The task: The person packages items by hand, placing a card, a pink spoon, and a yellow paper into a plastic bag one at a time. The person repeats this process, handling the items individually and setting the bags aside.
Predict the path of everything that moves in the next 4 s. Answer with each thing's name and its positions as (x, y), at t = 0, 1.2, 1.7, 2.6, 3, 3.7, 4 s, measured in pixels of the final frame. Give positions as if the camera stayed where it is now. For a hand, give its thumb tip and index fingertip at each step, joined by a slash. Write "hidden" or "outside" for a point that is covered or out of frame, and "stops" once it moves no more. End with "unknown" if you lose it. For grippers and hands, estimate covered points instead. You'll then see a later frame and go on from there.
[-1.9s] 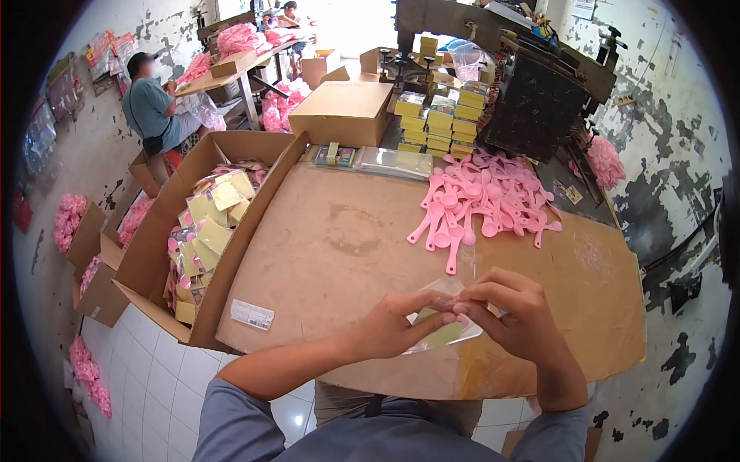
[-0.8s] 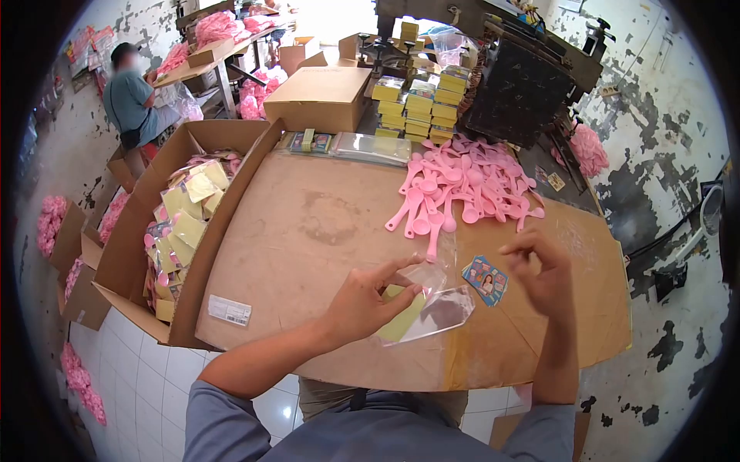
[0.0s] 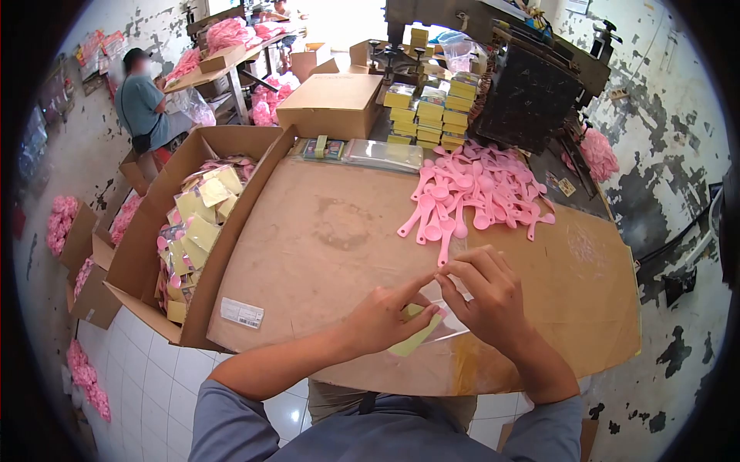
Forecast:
clear bag packed with yellow card and spoon: (414, 329) (421, 318) (419, 318) (434, 310) (437, 310) (436, 308) (435, 304)
left hand: (432, 313)/(437, 269) (430, 289)/(434, 289) (430, 291)/(433, 291) (428, 286)/(434, 281) (424, 289)/(431, 283) (419, 288)/(426, 281) (423, 280)/(428, 272)
right hand: (445, 282)/(451, 274) (448, 305)/(445, 281) (446, 305)/(444, 296) (456, 289)/(450, 283) (462, 291)/(457, 283) (467, 288)/(461, 270) (452, 304)/(447, 276)

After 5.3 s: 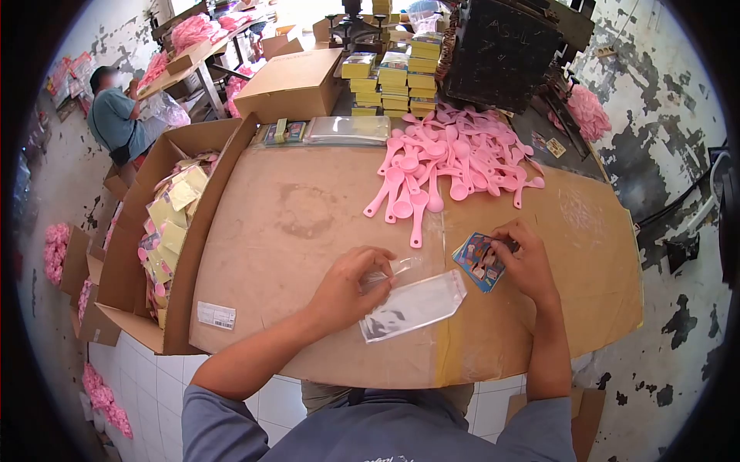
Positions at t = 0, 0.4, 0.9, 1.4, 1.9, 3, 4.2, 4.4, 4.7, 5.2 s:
clear plastic bag: (387, 281) (390, 309) (388, 318) (381, 314) (372, 303) (381, 308) (391, 317) (391, 324) (390, 328) (382, 328)
blue picture card with yellow back: (481, 259) (444, 270) (426, 292) (403, 288) (376, 295) (384, 304) (399, 318) (393, 327) (393, 333) (385, 331)
pink plastic spoon: (417, 216) (417, 216) (417, 216) (417, 216) (420, 232) (417, 253) (398, 320) (390, 341) (388, 342) (377, 338)
left hand: (390, 283)/(388, 270) (399, 284)/(401, 275) (409, 305)/(413, 291) (401, 295)/(406, 262) (391, 281)/(395, 256) (396, 291)/(400, 265) (396, 295)/(406, 265) (386, 287)/(398, 261) (389, 295)/(398, 267) (393, 300)/(404, 268)
right hand: (493, 249)/(493, 237) (453, 265)/(451, 250) (442, 281)/(434, 267) (428, 283)/(426, 265) (429, 237)/(415, 225) (423, 235)/(424, 203) (417, 282)/(416, 272) (419, 266)/(419, 256) (403, 281)/(398, 265) (427, 256)/(429, 243)

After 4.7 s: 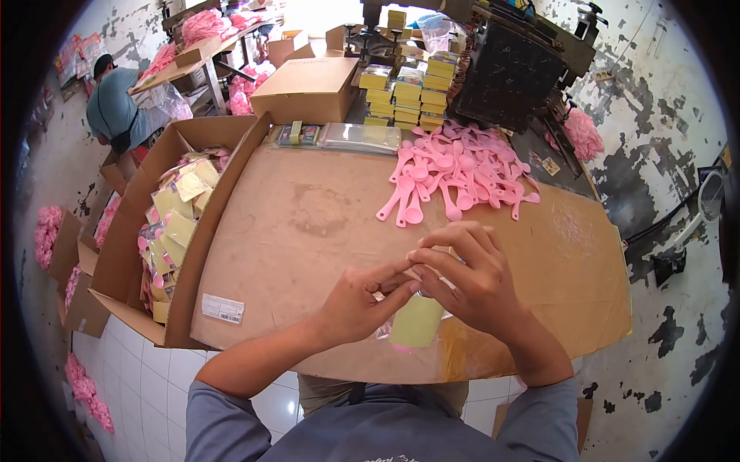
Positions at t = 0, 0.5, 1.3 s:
clear plastic bag: (416, 315) (405, 317) (422, 300)
left hand: (409, 288)/(417, 263) (412, 294)/(423, 264) (407, 273)/(414, 255)
right hand: (426, 274)/(425, 258) (447, 252)/(450, 240) (472, 286)/(471, 259)

